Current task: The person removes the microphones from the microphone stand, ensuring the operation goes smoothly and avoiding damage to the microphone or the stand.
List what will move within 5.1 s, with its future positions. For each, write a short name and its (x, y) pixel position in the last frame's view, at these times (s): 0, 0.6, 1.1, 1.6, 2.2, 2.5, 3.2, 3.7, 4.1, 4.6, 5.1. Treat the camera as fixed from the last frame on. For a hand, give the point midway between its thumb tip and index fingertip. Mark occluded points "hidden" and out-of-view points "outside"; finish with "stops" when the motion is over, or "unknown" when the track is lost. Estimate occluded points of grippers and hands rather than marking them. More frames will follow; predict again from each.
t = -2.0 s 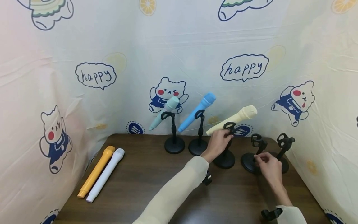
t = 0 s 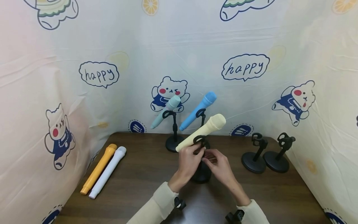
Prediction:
cream toy microphone: (201, 132) (199, 133) (200, 133) (200, 133) (200, 132) (199, 132) (198, 132) (195, 134) (192, 135) stops
left hand: (199, 146) (197, 147) (186, 145) (193, 132) (200, 134) (199, 134) (197, 135) (195, 135) (192, 134) (189, 134) (189, 134)

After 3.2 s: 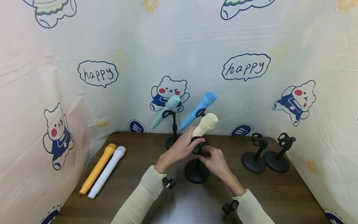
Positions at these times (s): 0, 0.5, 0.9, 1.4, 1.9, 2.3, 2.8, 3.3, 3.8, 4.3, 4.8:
cream toy microphone: (198, 133) (195, 134) (192, 135) stops
left hand: (197, 135) (194, 135) (192, 134) (189, 134) (189, 134) (190, 135) (189, 130) (188, 127) stops

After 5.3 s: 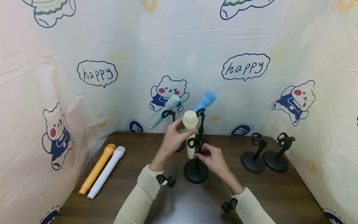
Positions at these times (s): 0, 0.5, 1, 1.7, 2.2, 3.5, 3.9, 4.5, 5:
cream toy microphone: (191, 134) (190, 132) (190, 130) (190, 125) (189, 122) (179, 111) (174, 112) (166, 117) (155, 121)
left hand: (189, 124) (188, 122) (187, 119) (187, 114) (186, 111) (172, 98) (167, 97) (163, 101) (156, 105)

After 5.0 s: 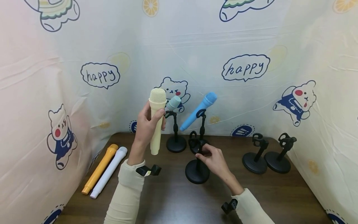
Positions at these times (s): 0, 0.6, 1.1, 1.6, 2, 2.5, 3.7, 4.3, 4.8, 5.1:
cream toy microphone: (156, 121) (147, 127) (140, 131) (134, 137) (131, 143) (128, 150) (127, 158) (126, 163) (124, 167) (124, 170)
left hand: (157, 105) (148, 113) (143, 117) (137, 122) (134, 127) (132, 134) (130, 143) (127, 148) (125, 153) (125, 157)

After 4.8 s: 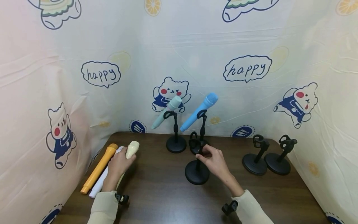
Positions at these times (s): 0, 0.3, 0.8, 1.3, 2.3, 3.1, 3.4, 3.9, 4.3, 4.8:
left hand: (125, 153) (125, 157) (125, 162) (124, 160) (164, 142) (190, 138) stops

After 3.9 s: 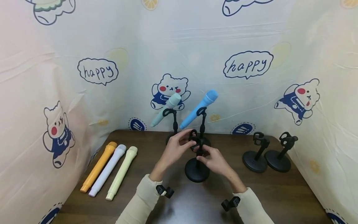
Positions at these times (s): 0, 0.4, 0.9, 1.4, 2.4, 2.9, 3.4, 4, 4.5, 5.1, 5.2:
left hand: (189, 136) (189, 136) (189, 137) (189, 137) (189, 139) (189, 143) stops

